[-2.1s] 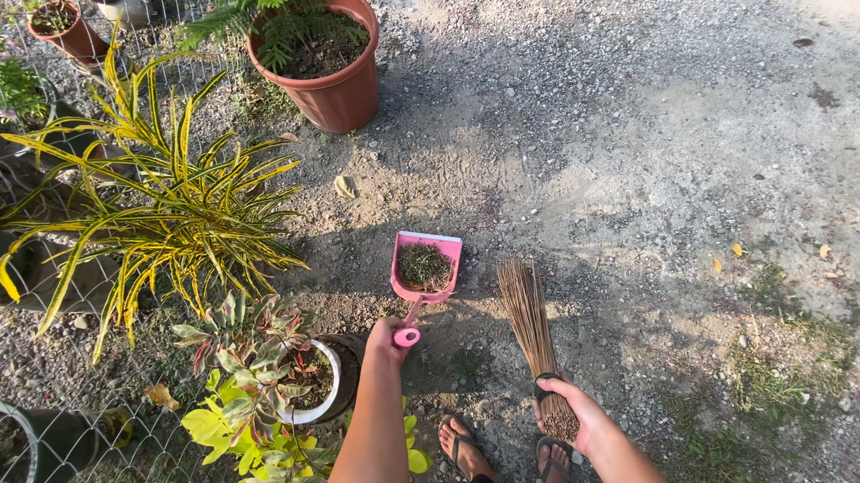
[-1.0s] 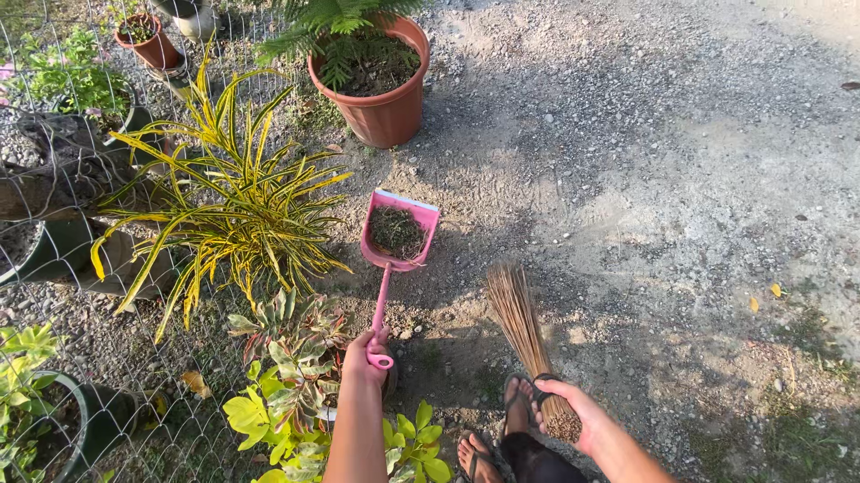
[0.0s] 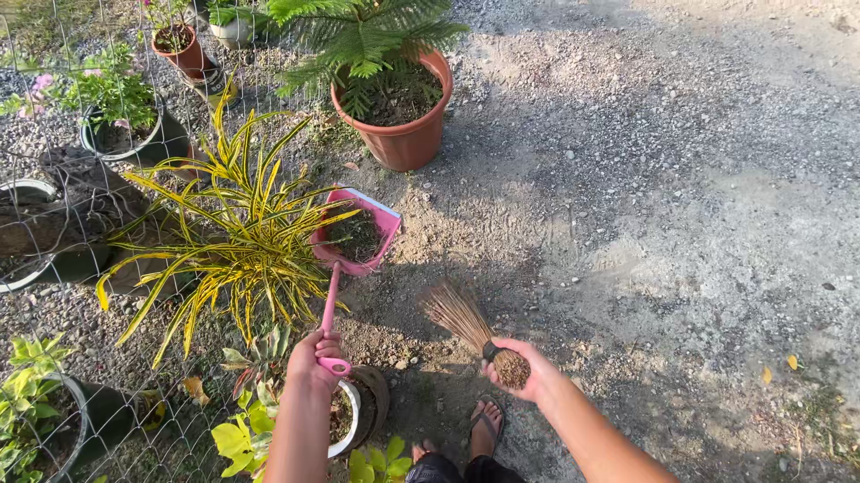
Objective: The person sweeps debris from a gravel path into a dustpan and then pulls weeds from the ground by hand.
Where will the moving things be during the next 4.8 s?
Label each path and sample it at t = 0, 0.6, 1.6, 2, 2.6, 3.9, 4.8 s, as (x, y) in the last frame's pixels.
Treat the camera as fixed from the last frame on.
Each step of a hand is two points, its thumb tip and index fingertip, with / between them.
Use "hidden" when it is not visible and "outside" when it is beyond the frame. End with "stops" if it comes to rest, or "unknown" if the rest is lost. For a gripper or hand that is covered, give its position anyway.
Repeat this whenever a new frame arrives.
pink long-handled dustpan: (353, 239) (336, 204) (298, 167) (327, 186) (320, 207) (303, 182) (335, 218)
brown stick broom: (474, 333) (452, 277) (404, 213) (382, 168) (334, 125) (308, 137) (347, 183)
left hand: (321, 327)/(329, 326) (308, 275)/(309, 277) (271, 250)/(277, 249) (314, 251)/(316, 245) (323, 246)/(323, 240) (285, 190)/(289, 175) (327, 223)/(328, 212)
right hand: (500, 341)/(494, 351) (462, 289)/(458, 301) (406, 224)/(406, 233) (393, 172)/(389, 185) (340, 142)/(346, 138) (340, 150)/(340, 144) (393, 191)/(389, 185)

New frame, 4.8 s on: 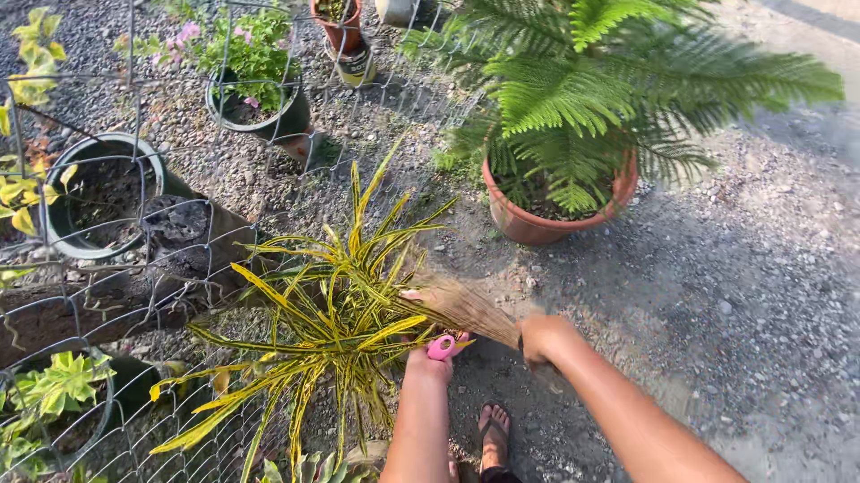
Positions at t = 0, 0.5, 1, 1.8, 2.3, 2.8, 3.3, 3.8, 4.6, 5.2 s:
pink long-handled dustpan: (438, 326) (453, 328) (491, 332) (593, 361) (644, 415) outside outside outside outside outside
brown stick broom: (477, 314) (562, 360) outside outside outside outside outside outside outside outside
left hand: (427, 328)/(433, 315) (429, 369)/(433, 359) (442, 373)/(447, 375) (512, 383)/(516, 387) (550, 439)/(553, 447) outside outside outside outside outside
right hand: (535, 364)/(528, 341) (594, 418)/(584, 419) outside outside outside outside outside outside outside outside

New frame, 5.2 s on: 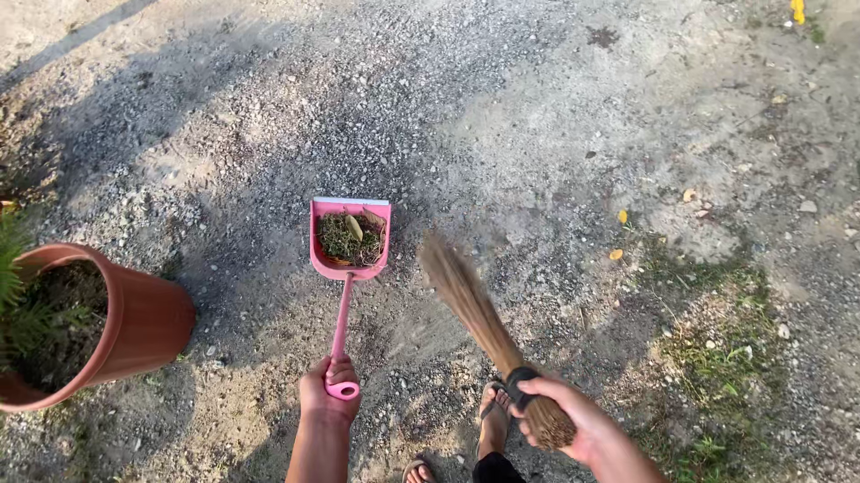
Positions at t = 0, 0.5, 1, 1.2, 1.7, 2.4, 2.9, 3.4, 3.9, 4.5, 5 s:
pink long-handled dustpan: (349, 246) (306, 248) (255, 244) (249, 233) (206, 211) (164, 200) (149, 167) (160, 136) (157, 107) (63, 115) outside
brown stick broom: (490, 333) (541, 281) (422, 265) (460, 233) (336, 231) (330, 180) (232, 185) (264, 156) (321, 128) (257, 123) (101, 174)
left hand: (327, 358)/(335, 356) (293, 368)/(300, 368) (246, 359)/(254, 356) (245, 341)/(253, 339) (196, 328)/(205, 327) (162, 310)/(169, 308) (145, 272)/(154, 271) (146, 231)/(154, 232) (131, 207)/(138, 208) (50, 215)/(60, 218) outside/(4, 210)
right hand: (525, 382)/(515, 376) (554, 324)/(549, 337) (443, 279)/(446, 291) (459, 267)/(464, 275) (361, 233)/(367, 254) (339, 188)/(344, 199) (253, 186)/(259, 200) (275, 174)/(280, 189) (311, 155)/(317, 167) (255, 127)/(263, 140) (119, 161)/(125, 179)

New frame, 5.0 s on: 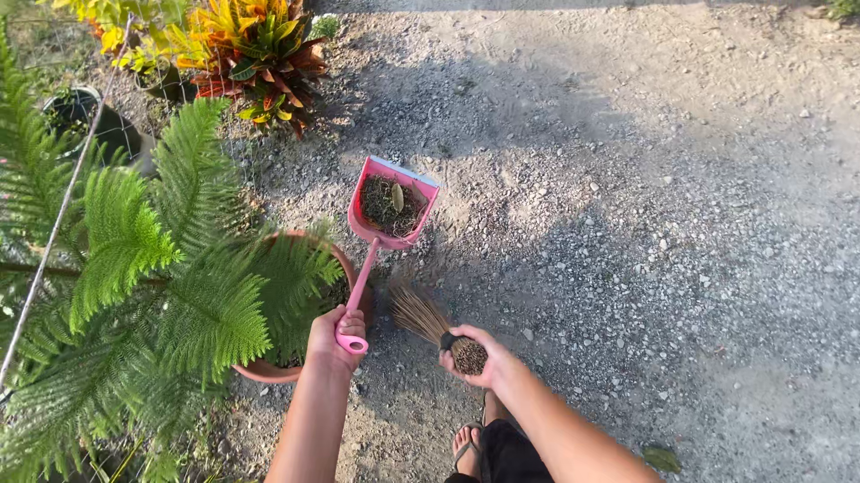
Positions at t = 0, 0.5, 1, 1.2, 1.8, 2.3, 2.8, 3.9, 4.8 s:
pink long-handled dustpan: (391, 211) (367, 200) (355, 180) (347, 163) (315, 130) (316, 116) (352, 112) (404, 81) (354, 56)
brown stick broom: (434, 326) (442, 295) (508, 271) (422, 256) (392, 228) (401, 211) (494, 196) (492, 138) (414, 41)
left hand: (344, 304)/(351, 309) (332, 305)/(344, 300) (319, 278)/(330, 276) (312, 254)/(322, 254) (283, 212)/(289, 213) (284, 197)/(288, 200) (318, 183)/(320, 184) (364, 146)/(369, 144) (325, 114)/(328, 112)
right hand: (456, 329)/(447, 344) (439, 312)/(435, 325) (488, 290)/(484, 298) (419, 285)/(412, 295) (387, 254)/(384, 265) (389, 236)/(388, 245) (510, 204)/(498, 219) (509, 149)/(501, 167) (414, 57)/(414, 71)

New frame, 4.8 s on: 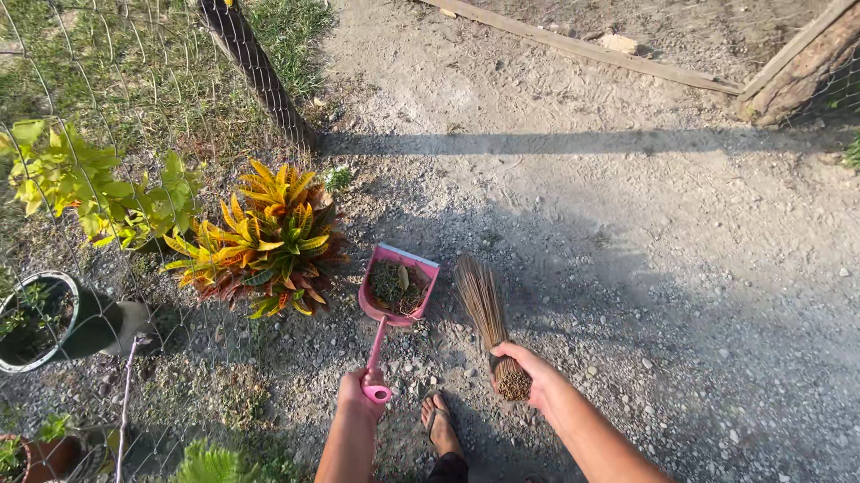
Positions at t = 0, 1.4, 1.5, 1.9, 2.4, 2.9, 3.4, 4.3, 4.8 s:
pink long-handled dustpan: (398, 290) (349, 313) (347, 315) (339, 330) (336, 341) (342, 357) (368, 364) (363, 338) (376, 256)
brown stick broom: (489, 322) (397, 279) (403, 297) (358, 265) (378, 298) (407, 346) (434, 346) (436, 283) (465, 187)
left hand: (367, 365)/(371, 365) (329, 346)/(334, 345) (326, 348)/(331, 345) (319, 383)/(323, 379) (318, 392)/(320, 390) (318, 400)/(319, 398) (338, 397)/(342, 388) (329, 380)/(331, 380) (359, 304)/(363, 298)
right hand: (493, 349)/(491, 358) (412, 308)/(417, 291) (425, 320)/(428, 289) (372, 300)/(379, 270) (410, 325)/(406, 287) (447, 373)/(446, 333) (455, 379)/(455, 371) (470, 298)/(474, 272) (492, 200)/(500, 205)

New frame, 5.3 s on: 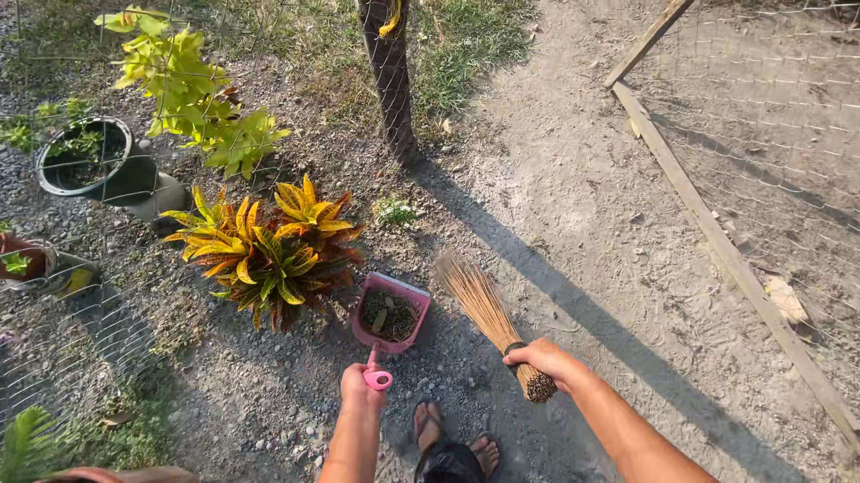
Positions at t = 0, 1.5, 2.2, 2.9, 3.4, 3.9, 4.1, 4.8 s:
pink long-handled dustpan: (390, 315) (429, 260) (457, 283) (476, 260) (494, 209) (497, 203) (495, 199) (499, 186)
brown stick broom: (492, 319) (493, 190) (500, 195) (539, 155) (532, 134) (516, 63) (514, 82) (523, 79)
left hand: (367, 361)/(374, 356) (436, 294)/(434, 289) (470, 315)/(467, 312) (499, 301)/(494, 295) (516, 237)/(512, 236) (520, 226)/(518, 225) (522, 227)/(521, 227) (521, 216)/(518, 216)
right hand: (509, 360)/(516, 366) (537, 182)/(522, 189) (542, 178)/(512, 178) (575, 150)/(556, 148) (557, 137)/(549, 140) (535, 73)/(537, 75) (538, 87)/(532, 92) (562, 74)/(538, 73)

